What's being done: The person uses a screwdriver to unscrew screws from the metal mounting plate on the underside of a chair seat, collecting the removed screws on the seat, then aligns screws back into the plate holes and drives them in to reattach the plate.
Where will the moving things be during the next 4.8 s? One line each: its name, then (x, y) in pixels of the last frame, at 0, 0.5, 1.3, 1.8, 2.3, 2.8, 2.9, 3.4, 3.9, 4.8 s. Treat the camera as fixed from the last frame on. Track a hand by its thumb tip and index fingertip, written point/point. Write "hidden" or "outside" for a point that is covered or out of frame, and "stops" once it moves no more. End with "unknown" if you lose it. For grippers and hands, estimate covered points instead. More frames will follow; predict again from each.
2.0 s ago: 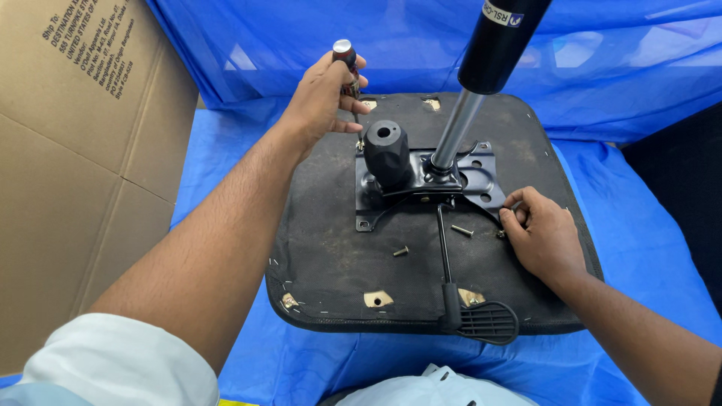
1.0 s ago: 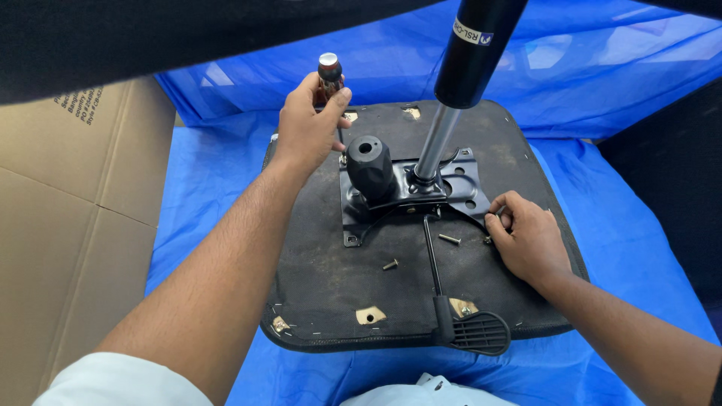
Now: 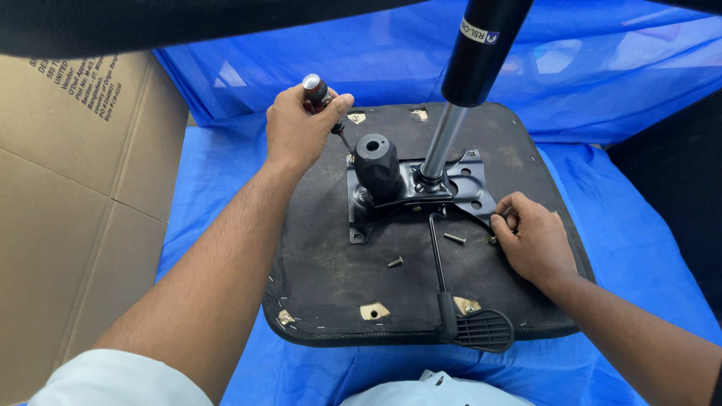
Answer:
screwdriver with red and black patterned handle: (326, 106) (327, 107) (333, 101) (337, 94) (337, 86) (327, 99) (327, 96) (332, 90) (332, 94) (339, 89)
left hand: (348, 99)/(335, 109) (338, 114)/(336, 113) (333, 95)/(335, 95) (346, 89)/(331, 84) (354, 74)/(333, 61) (333, 67)/(310, 66) (330, 72)/(305, 65) (343, 76)/(321, 67) (329, 70)/(334, 71) (350, 82)/(330, 65)

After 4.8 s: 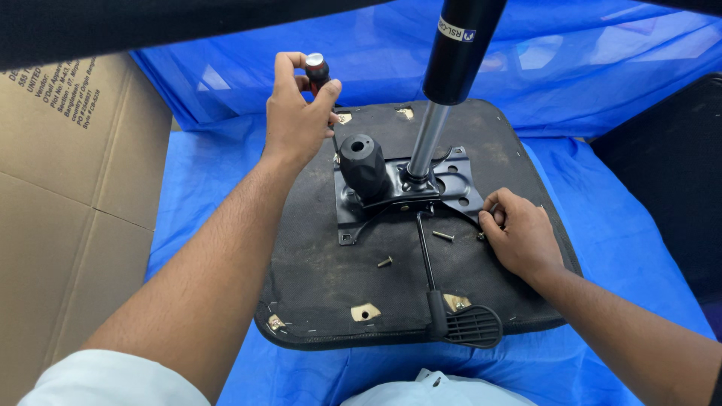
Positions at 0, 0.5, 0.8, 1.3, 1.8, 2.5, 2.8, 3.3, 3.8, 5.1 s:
screwdriver with red and black patterned handle: (323, 90) (327, 97) (327, 99) (330, 103) (315, 94) (311, 97) (322, 99) (306, 103) (315, 106) (321, 98)
left hand: (334, 83)/(313, 66) (347, 91)/(320, 84) (345, 105)/(340, 80) (349, 103)/(329, 96) (320, 97)/(322, 90) (318, 97)/(320, 87) (335, 102)/(320, 101) (311, 105)/(315, 89) (331, 106)/(318, 101) (331, 101)/(323, 89)

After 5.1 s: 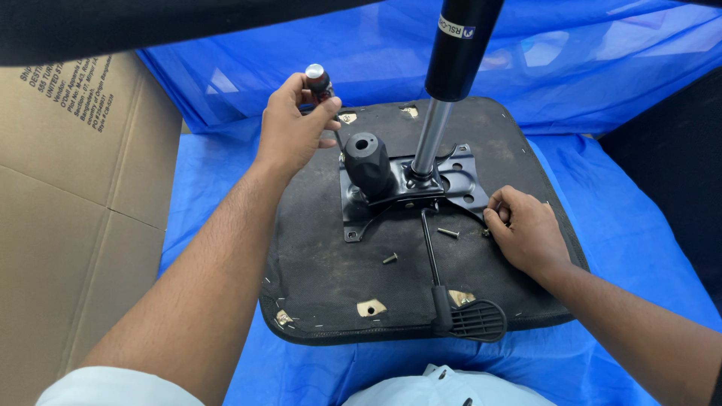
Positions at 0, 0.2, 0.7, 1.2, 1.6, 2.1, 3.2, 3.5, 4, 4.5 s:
screwdriver with red and black patterned handle: (325, 97) (320, 107) (326, 98) (323, 94) (316, 103) (306, 97) (329, 226) stops
left hand: (335, 99)/(327, 87) (342, 102)/(316, 95) (341, 97)/(328, 94) (334, 97)/(328, 93) (335, 108)/(325, 90) (323, 102)/(313, 91) (344, 160)/(352, 142) (335, 152)/(340, 149) (334, 157)/(339, 158) (336, 157)/(345, 146)

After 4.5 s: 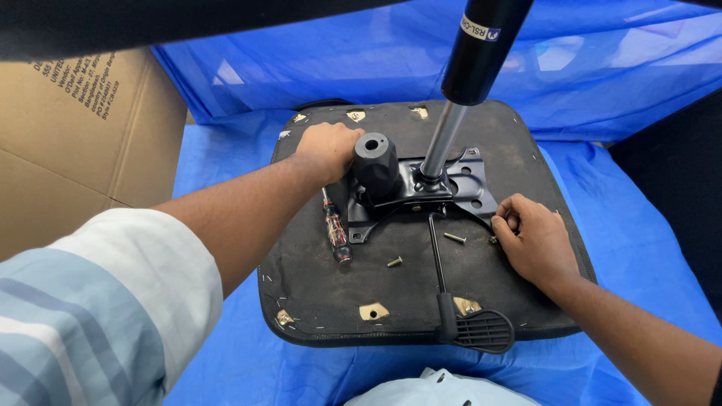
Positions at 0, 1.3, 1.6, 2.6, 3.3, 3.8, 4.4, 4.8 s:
left hand: (343, 157)/(353, 147) (341, 159)/(347, 148) (342, 168)/(337, 157) (345, 158)/(354, 156) (344, 156)/(353, 148) (344, 158)/(353, 150) (342, 144)/(334, 142) (355, 139)/(349, 142)
right hand: (497, 220)/(502, 221) (496, 220)/(503, 221) (495, 219)/(501, 220) (494, 218)/(501, 218) (495, 219)/(500, 221) (496, 220)/(501, 221) (499, 217)/(503, 217) (505, 212)/(511, 204)

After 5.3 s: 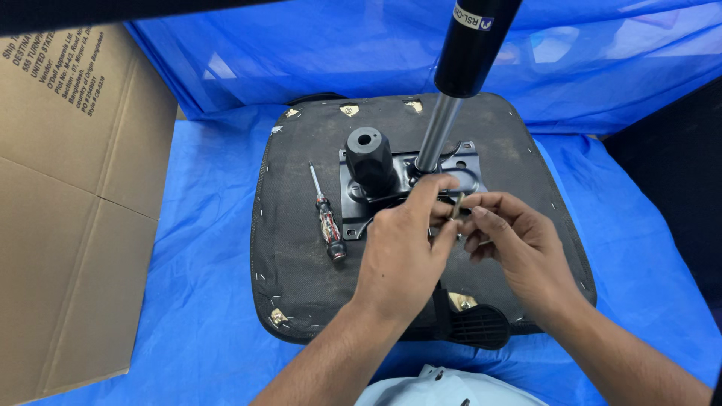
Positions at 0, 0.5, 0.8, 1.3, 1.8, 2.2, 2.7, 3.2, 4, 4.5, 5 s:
screwdriver with red and black patterned handle: (327, 221) (327, 221) (327, 221) (327, 221) (332, 219) (332, 218) (260, 200) (245, 315) (208, 319) (212, 328) (223, 326)
brass-coloured screw: (458, 205) (494, 214) (505, 217) (490, 195) (497, 204) stops
left hand: (454, 222)/(452, 187) (471, 249)/(466, 208) (381, 226)/(376, 196) (337, 249)/(316, 227) (355, 255)/(344, 221) (356, 259)/(345, 238) (239, 166)/(239, 171) (248, 258)/(238, 260) (228, 263)/(212, 269) (222, 267)/(218, 243) (213, 270)/(200, 270)
right hand: (482, 212)/(463, 211) (496, 215)/(482, 217) (504, 221)/(502, 216) (500, 212)/(500, 195) (485, 232)/(482, 227) (476, 238)/(471, 232) (432, 230)/(425, 222) (359, 295)/(340, 287) (275, 325)/(275, 312) (278, 324)/(277, 314) (281, 328)/(279, 316)

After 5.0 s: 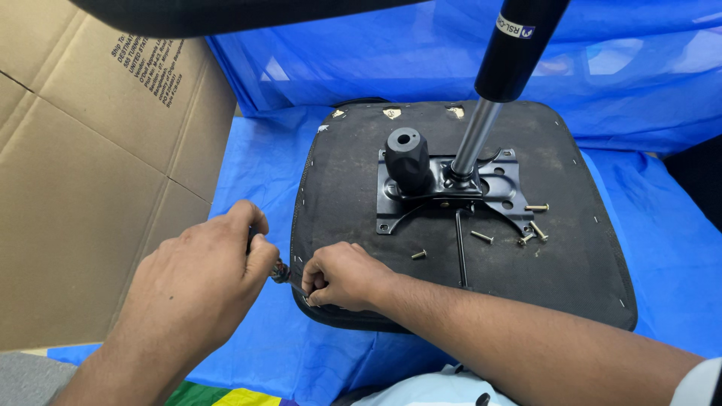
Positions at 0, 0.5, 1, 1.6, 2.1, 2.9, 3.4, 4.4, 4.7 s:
screwdriver with red and black patterned handle: (278, 267) (271, 251) (276, 256) (274, 268) (266, 268) (264, 257) (268, 259) (254, 278) (258, 270)
left hand: (262, 237)/(250, 238) (253, 206)/(242, 216) (259, 213)/(249, 218) (261, 242)/(263, 234) (249, 250)/(245, 250) (251, 230)/(249, 227) (259, 237)/(246, 242) (269, 251)/(257, 244) (255, 240)/(243, 245)
right hand: (313, 305)/(312, 294) (316, 288)/(314, 280) (320, 292)/(318, 285) (314, 308)/(312, 300) (308, 307)/(311, 297) (308, 304)/(310, 293) (308, 306)/(312, 294) (304, 306)/(309, 294) (303, 308)/(307, 294)

